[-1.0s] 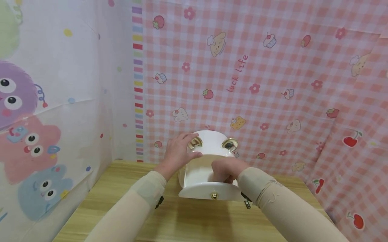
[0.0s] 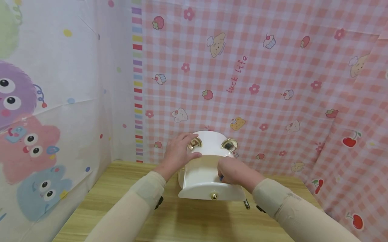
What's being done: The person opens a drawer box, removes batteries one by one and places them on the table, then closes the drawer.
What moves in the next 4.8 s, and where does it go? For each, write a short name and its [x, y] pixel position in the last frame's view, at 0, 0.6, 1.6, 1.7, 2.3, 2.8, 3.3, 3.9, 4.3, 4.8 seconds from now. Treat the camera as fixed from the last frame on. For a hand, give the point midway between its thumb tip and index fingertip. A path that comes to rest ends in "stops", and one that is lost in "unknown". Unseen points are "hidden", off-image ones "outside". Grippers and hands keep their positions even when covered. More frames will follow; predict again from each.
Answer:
blue battery: [221, 176] [225, 175] [226, 175] [227, 173] [237, 164] [258, 158] [266, 170] [263, 184] [259, 191] [255, 196]
right hand: [222, 177] [219, 179] [222, 176] [223, 175] [232, 164] [252, 158] [258, 168] [255, 182] [252, 189] [249, 194]

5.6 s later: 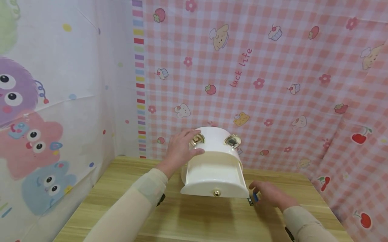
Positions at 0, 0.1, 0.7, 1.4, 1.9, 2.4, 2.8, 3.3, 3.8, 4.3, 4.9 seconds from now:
right hand: [250, 194] [250, 194] [249, 195] [247, 195] [247, 196] [247, 194] [248, 190] [248, 194] [241, 200] [230, 201] [216, 202]

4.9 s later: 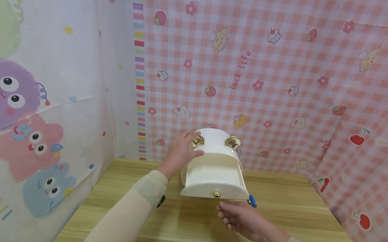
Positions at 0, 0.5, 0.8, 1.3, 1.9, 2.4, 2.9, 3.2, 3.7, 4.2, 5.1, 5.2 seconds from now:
white arched top drawer with gold knob: [215, 183] [215, 183] [215, 183] [214, 182] [214, 178] [214, 175] [213, 172] [213, 170] [213, 169] [213, 167] stops
right hand: [216, 204] [213, 199] [213, 195] [213, 192] [212, 188] [211, 184] [211, 180] [210, 178] [211, 174] [211, 172] [211, 168] [211, 168]

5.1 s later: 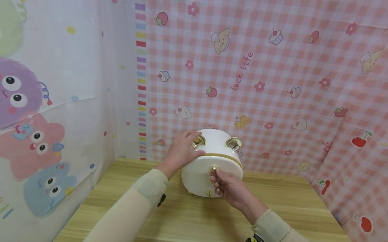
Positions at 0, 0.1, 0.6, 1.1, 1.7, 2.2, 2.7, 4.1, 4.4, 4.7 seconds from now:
right hand: [211, 169] [211, 169] [211, 167] [211, 165] [212, 169] [213, 172] [213, 179] [208, 178] stops

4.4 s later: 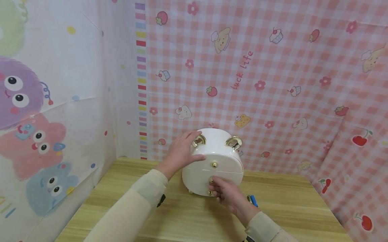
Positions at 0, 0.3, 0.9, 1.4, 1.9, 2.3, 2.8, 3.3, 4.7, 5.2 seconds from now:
white rectangular middle drawer with gold knob: [212, 179] [212, 180] [212, 181] [212, 182] [212, 183] [213, 184] [213, 185] [213, 187] [214, 192] [215, 193]
right hand: [208, 178] [208, 178] [208, 181] [209, 183] [209, 185] [209, 188] [209, 191] [209, 194] [211, 202] [212, 204]

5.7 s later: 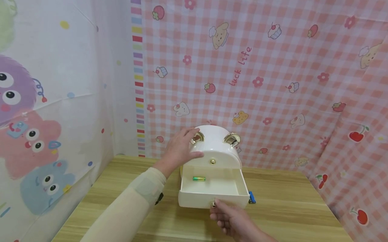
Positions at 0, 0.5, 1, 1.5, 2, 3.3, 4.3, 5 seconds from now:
green and yellow battery: [199, 179] [199, 179] hidden hidden hidden hidden hidden [203, 187]
right hand: [211, 202] [216, 195] [220, 169] [209, 179] [209, 188] [202, 190] unknown

